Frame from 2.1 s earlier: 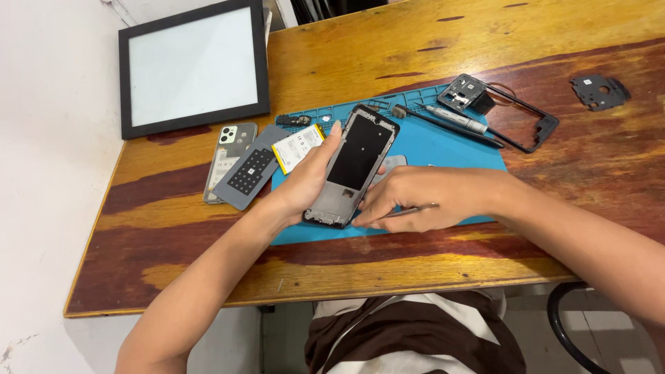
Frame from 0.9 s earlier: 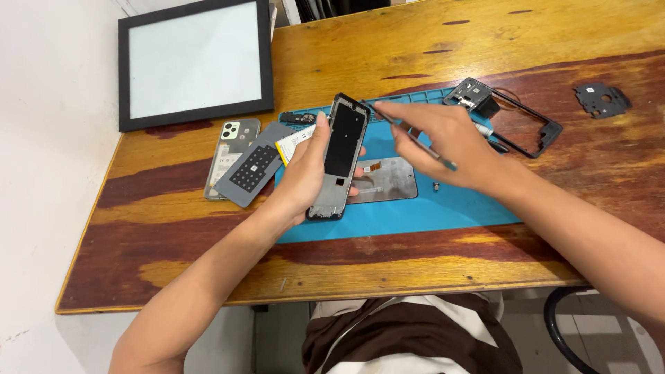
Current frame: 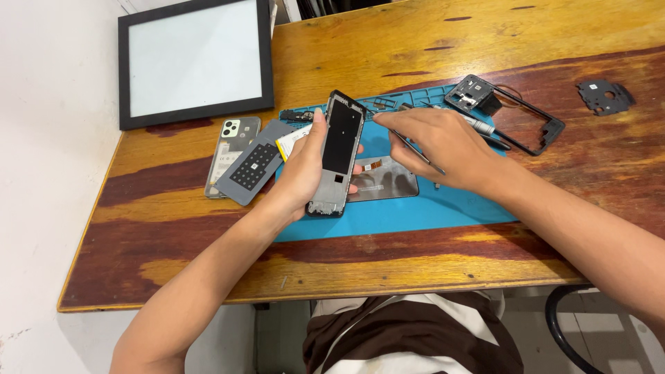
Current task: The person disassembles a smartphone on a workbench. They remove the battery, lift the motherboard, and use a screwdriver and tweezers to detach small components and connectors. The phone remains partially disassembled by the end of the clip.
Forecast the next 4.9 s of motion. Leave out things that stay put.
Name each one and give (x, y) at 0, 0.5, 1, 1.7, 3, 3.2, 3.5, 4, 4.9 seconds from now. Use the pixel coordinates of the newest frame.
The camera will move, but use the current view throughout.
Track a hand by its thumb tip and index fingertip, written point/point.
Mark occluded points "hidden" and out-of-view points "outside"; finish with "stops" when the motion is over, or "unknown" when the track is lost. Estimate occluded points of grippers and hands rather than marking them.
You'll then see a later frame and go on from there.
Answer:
metal pry tool: (406, 142) (403, 142) (405, 140) (403, 144) (395, 160) (395, 165) (395, 164) (394, 176) (393, 177)
right hand: (394, 143)/(378, 116) (393, 147)/(376, 118) (395, 139)/(383, 109) (391, 143)/(375, 116) (385, 163)/(369, 134) (384, 166)/(368, 140) (385, 163)/(370, 143) (380, 172)/(366, 165) (381, 170)/(358, 184)

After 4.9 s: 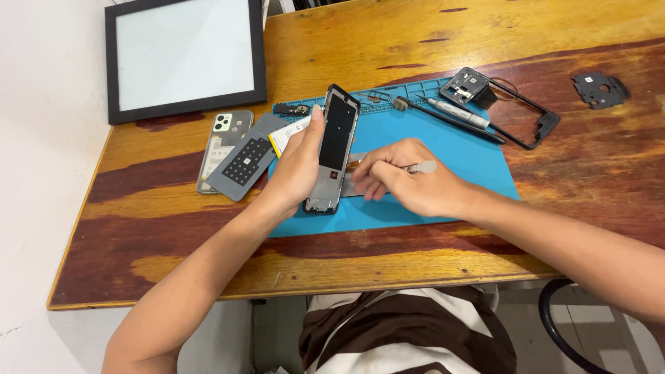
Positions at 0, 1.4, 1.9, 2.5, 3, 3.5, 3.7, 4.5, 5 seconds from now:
metal pry tool: (390, 172) (387, 185) (386, 183) (403, 156) (444, 75) (438, 78) (444, 72) (445, 71) (405, 111)
left hand: (315, 110)/(352, 135) (319, 112)/(353, 126) (325, 116)/(358, 128) (326, 113)/(361, 137) (329, 112)/(362, 146) (332, 114)/(363, 151) (333, 114)/(363, 154) (334, 114)/(362, 156) (327, 114)/(361, 139)
right hand: (377, 166)/(355, 180) (372, 182)/(354, 203) (371, 182)/(359, 205) (387, 190)/(369, 174) (433, 72)/(420, 92) (423, 76)/(418, 98) (429, 68)/(424, 88) (430, 65)/(424, 87) (389, 113)/(386, 133)

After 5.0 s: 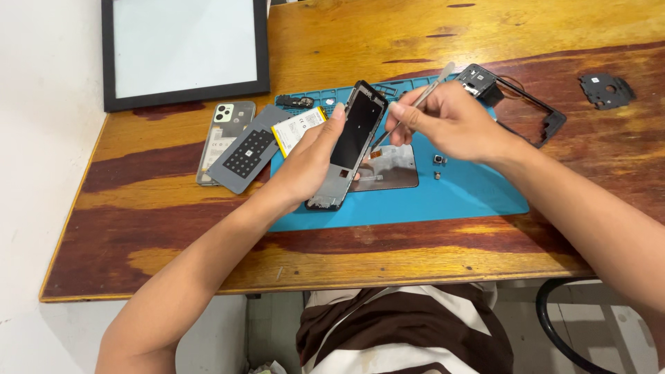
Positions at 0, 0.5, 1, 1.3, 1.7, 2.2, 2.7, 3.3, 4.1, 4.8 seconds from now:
metal pry tool: (412, 108) (401, 122) (399, 123) (375, 160) (377, 161) (383, 158) (377, 164) (385, 156) (383, 160) (353, 192)
left hand: (334, 108)/(366, 136) (336, 105)/(369, 130) (335, 109)/(366, 135) (337, 109)/(369, 132) (334, 106)/(365, 123) (335, 108)/(367, 130) (334, 107)/(367, 131) (337, 109)/(368, 138) (330, 110)/(367, 134) (315, 111)/(365, 118)
right hand: (395, 110)/(391, 130) (386, 127)/(383, 144) (384, 127)/(380, 144) (364, 164)/(362, 179) (364, 167)/(361, 181) (370, 164)/(367, 183) (365, 169)/(361, 184) (370, 160)/(365, 173) (369, 166)/(359, 178) (348, 201)/(330, 192)

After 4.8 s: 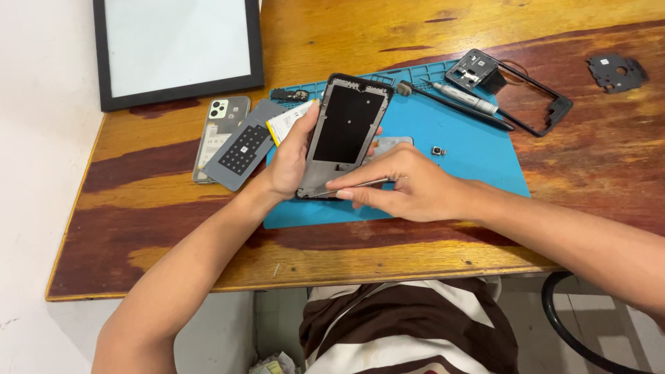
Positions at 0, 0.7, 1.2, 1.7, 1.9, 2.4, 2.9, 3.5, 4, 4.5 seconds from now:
metal pry tool: (351, 187) (382, 185) (383, 170) (384, 168) (375, 173) (379, 169) (372, 164) (358, 189) (359, 190) (352, 194)
left hand: (312, 104)/(365, 109) (320, 105)/(364, 116) (322, 109)/(361, 115) (318, 109)/(362, 120) (319, 108)/(361, 118) (318, 109)/(362, 119) (317, 108)/(357, 124) (315, 106)/(363, 115) stops
right hand: (345, 196)/(328, 187) (369, 201)/(357, 195) (369, 185)/(354, 185) (373, 184)/(357, 183) (362, 187)/(347, 189) (369, 185)/(355, 183) (360, 171)/(352, 179) (346, 197)/(326, 193) (347, 201)/(327, 196) (347, 203)/(323, 196)

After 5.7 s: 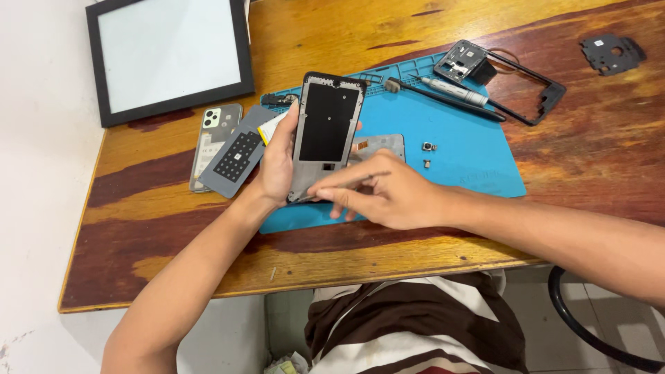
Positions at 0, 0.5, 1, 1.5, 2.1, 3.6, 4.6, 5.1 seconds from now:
black and silver phone chassis: (325, 138) (322, 138) (323, 136) (322, 137) (324, 138) (331, 140) stops
metal pry tool: (341, 187) (341, 169) (346, 175) (344, 176) (350, 174) (356, 140) (357, 127) (353, 136)
left hand: (290, 102)/(349, 111) (286, 104)/(339, 106) (285, 102)/(347, 115) (283, 103)/(345, 111) (286, 105)/(340, 108) (295, 105)/(342, 111) (302, 111)/(350, 120) (299, 111)/(351, 127)
right hand: (328, 196)/(307, 194) (330, 170)/(314, 177) (329, 187)/(315, 190) (329, 189)/(313, 192) (332, 186)/(319, 190) (353, 148)/(332, 116) (354, 133)/(335, 102) (347, 138)/(329, 116)

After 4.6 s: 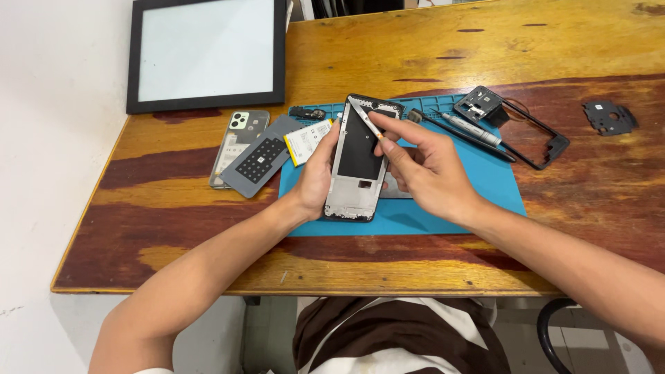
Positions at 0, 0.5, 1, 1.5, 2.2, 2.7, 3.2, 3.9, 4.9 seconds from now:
black and silver phone chassis: (362, 158) (360, 155) (354, 152) (352, 150) stops
metal pry tool: (387, 143) (385, 150) (377, 173) (379, 178) (369, 215) (369, 213) (369, 210) (371, 207) (383, 207)
left hand: (335, 122)/(377, 137) (333, 122)/(376, 143) (326, 119)/(364, 119) (324, 117)/(373, 124) (318, 115)/(365, 119) stops
right hand: (383, 149)/(369, 118) (380, 152)/(366, 130) (372, 176)/(357, 158) (378, 186)/(341, 150) (376, 221)/(326, 196) (371, 220)/(325, 201) (369, 216)/(327, 196) (365, 213)/(328, 190) (384, 207)/(338, 203)

